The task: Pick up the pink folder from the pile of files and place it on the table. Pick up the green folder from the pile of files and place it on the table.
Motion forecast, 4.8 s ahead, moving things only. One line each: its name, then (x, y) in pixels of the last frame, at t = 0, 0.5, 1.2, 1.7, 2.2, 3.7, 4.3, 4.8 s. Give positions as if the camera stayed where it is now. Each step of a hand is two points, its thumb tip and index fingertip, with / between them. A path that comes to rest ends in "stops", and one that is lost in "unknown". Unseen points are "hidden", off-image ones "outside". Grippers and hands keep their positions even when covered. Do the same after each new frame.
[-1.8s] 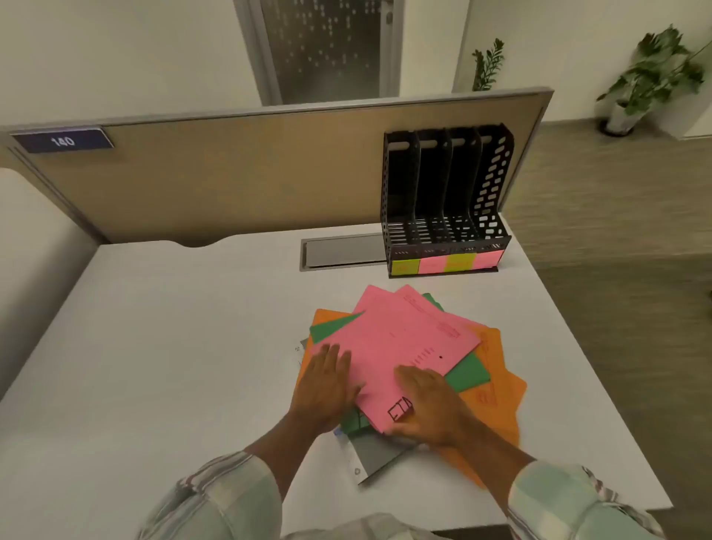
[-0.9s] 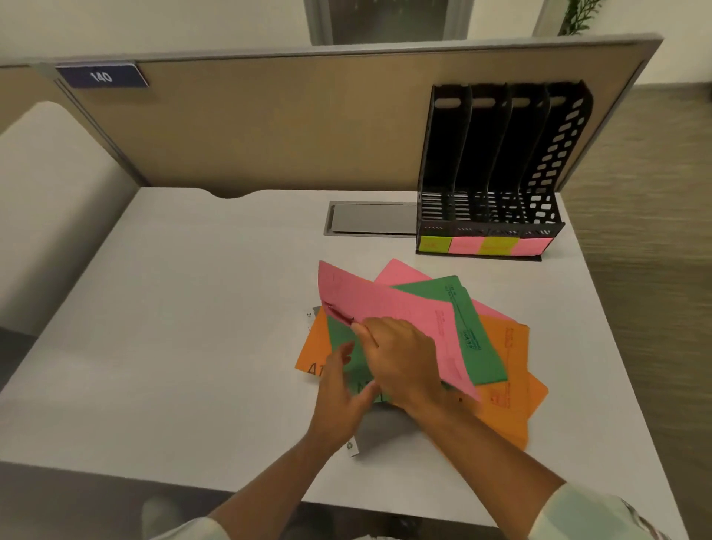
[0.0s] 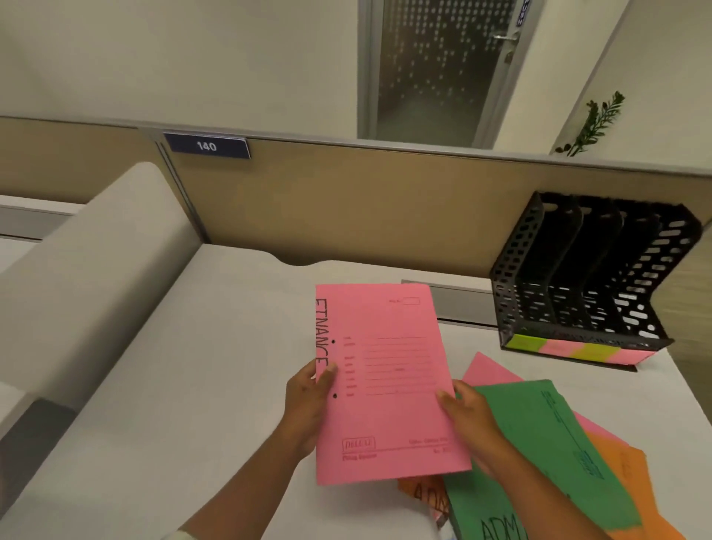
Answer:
pink FINANCE folder: (384, 379) (327, 340) (281, 310) (277, 309) stops
green ADMIN folder: (534, 462) (534, 462) (534, 462) (534, 462) (534, 462) (510, 442) (471, 440) (422, 385)
left hand: (338, 363)/(343, 363) (262, 368)/(273, 351) (220, 334)/(237, 323) (241, 333)/(220, 321) (303, 359)/(278, 330) (422, 451)/(421, 430) (469, 477)/(473, 424) (368, 394)/(375, 369)
right hand: (439, 391)/(431, 389) (361, 350)/(355, 346) (312, 330)/(304, 325) (306, 345)/(323, 331) (336, 366)/(355, 335) (503, 480)/(502, 473) (471, 395)/(466, 391) (485, 415)/(491, 400)

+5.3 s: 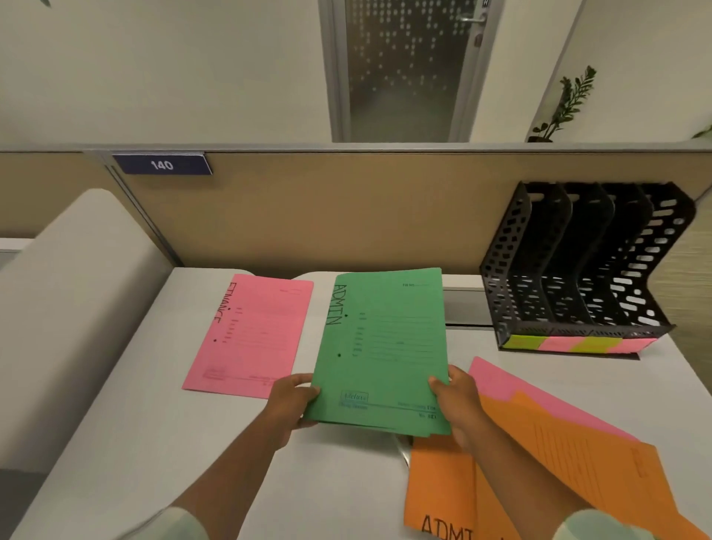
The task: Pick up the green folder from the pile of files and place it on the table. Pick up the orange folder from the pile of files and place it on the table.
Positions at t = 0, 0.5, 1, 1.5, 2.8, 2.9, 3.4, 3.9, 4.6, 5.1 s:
green ADMIN folder: (384, 349) (360, 333) stops
orange HR folder: (573, 473) (573, 473) (573, 473) (573, 473) (540, 468) (540, 470) (543, 470) (542, 450) (479, 415) (381, 440)
left hand: (312, 393)/(318, 381) (295, 375)/(304, 359) (304, 378)/(307, 380) (349, 388)/(330, 366) (482, 536)/(475, 522) (487, 538)/outside (487, 521)/(490, 527) (486, 473)/(484, 453) (472, 473)/(468, 443) (304, 447)/(323, 445)
right hand: (431, 377)/(424, 367) (399, 350)/(406, 339) (396, 369)/(405, 359) (401, 389)/(410, 358) outside/(539, 517) outside/(535, 521) outside/(545, 536) (556, 535)/(554, 505) (511, 435)/(521, 410) (450, 466)/(449, 451)

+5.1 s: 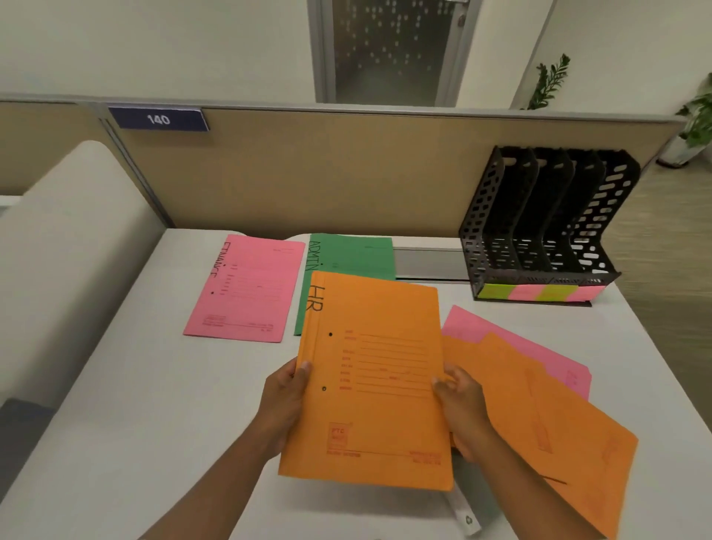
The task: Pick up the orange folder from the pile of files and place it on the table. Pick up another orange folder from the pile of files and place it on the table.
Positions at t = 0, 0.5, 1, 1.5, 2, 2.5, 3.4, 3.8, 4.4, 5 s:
orange HR folder: (370, 376) (265, 417) (244, 431) (239, 430) (205, 415) stops
orange ADMIN folder: (506, 406) (506, 406) (506, 406) (506, 406) (506, 406) (476, 393) (478, 383) (440, 359) (395, 323) (358, 281)
left hand: (309, 358)/(324, 360) (179, 412)/(195, 419) (163, 414)/(165, 426) (197, 410)/(172, 403) (287, 400)/(263, 376) (387, 396)/(363, 381) (463, 410)/(452, 389) (400, 354)/(402, 339) (357, 312)/(358, 305) (314, 313)/(320, 302)
right hand: (432, 377)/(431, 366) (297, 412)/(297, 407) (270, 442)/(263, 429) (263, 441)/(261, 421) (339, 416)/(346, 374) (453, 431)/(467, 400) (485, 414)/(475, 418) (510, 364)/(518, 351) (460, 348)/(454, 344) (404, 309)/(400, 298)

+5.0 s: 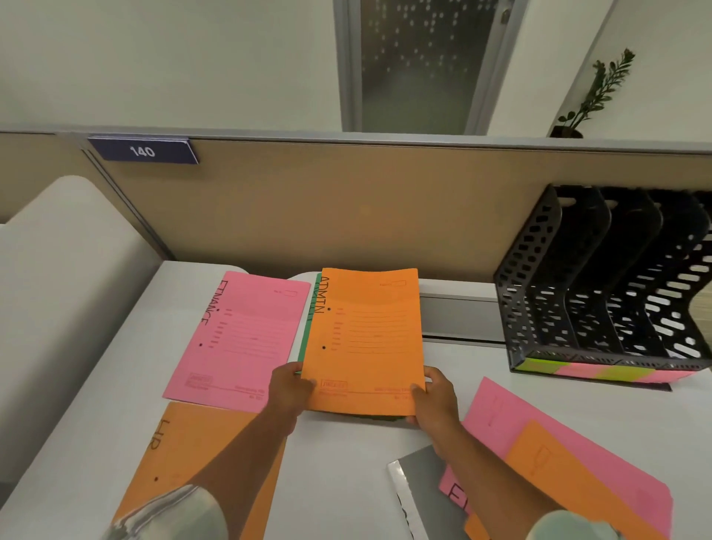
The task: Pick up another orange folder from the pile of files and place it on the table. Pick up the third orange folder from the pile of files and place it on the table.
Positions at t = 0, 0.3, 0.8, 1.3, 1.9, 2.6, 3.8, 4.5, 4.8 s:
orange HR folder: (567, 490) (567, 490) (567, 490) (567, 490) outside outside (471, 486) (298, 498) (227, 526)
left hand: (307, 386)/(315, 373) (302, 379)/(308, 369) (317, 386)/(301, 367) (390, 436)/(366, 388) (476, 533)/(461, 485) outside/(488, 511) (409, 477)/(426, 470) (221, 449)/(227, 449) (168, 476)/(161, 479)
right hand: (418, 388)/(414, 374) (407, 388)/(408, 371) (398, 392)/(408, 372) (422, 443)/(436, 397) outside/(575, 528) outside (539, 511)/(558, 476) outside/(344, 526) outside/(276, 532)

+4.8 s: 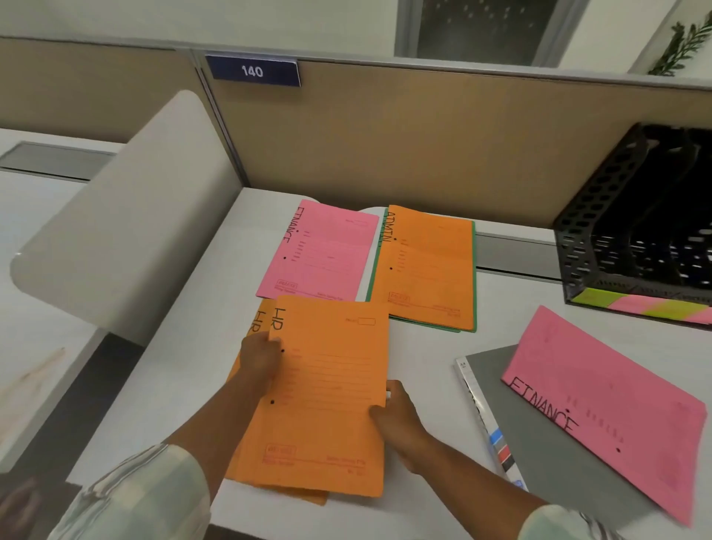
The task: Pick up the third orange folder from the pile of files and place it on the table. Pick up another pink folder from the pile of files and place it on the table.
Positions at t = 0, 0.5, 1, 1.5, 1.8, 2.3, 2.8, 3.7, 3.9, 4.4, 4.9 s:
orange HR folder: (320, 392) (296, 390) (294, 395) (291, 384) stops
pink FINANCE folder: (606, 403) (606, 403) (606, 403) (606, 403) (606, 403) (585, 399) (583, 401) (553, 370) (506, 356) (400, 315) (341, 271)
left hand: (277, 346)/(278, 342) (255, 347)/(255, 341) (260, 353)/(251, 338) (325, 355)/(305, 326) (389, 361)/(369, 327) (513, 387)/(503, 363) (535, 388)/(535, 380) (543, 366)/(556, 358) (482, 337)/(497, 328) (349, 279)/(357, 282) (286, 277)/(298, 265)
right hand: (372, 407)/(372, 389) (332, 409)/(324, 396) (334, 414)/(335, 396) (371, 397)/(388, 364) (419, 392)/(435, 356) (560, 424)/(578, 393) (590, 457)/(601, 420) (591, 402)/(607, 380) (574, 381)/(602, 365) (453, 354)/(450, 347) (379, 295)/(375, 289)

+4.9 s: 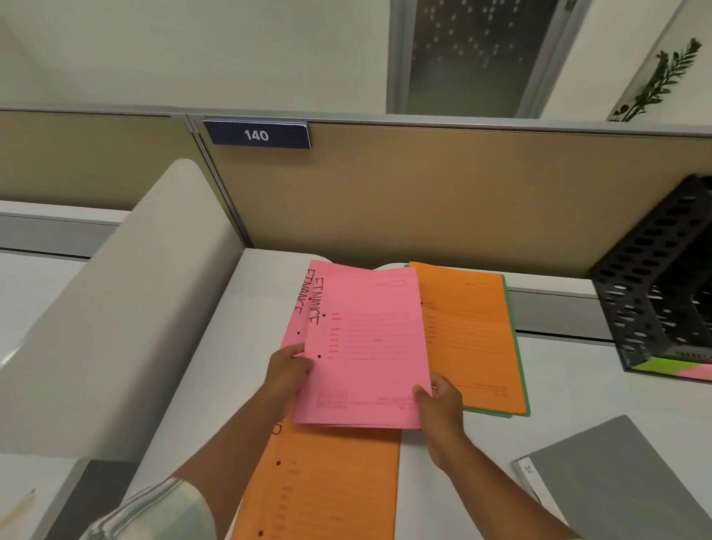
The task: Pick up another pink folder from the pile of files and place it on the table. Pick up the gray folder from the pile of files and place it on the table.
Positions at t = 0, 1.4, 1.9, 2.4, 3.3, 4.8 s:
pink FINANCE folder: (364, 345) (340, 326) stops
gray folder: (617, 490) (617, 490) (617, 490) (589, 525) (557, 506) (460, 502)
left hand: (305, 367)/(317, 351) (354, 382)/(338, 360) (489, 478)/(461, 427) outside/(537, 491) outside (442, 535)/(420, 477)
right hand: (417, 385)/(412, 377) (404, 411)/(419, 383) (541, 494)/(557, 449) outside/(704, 535) outside outside

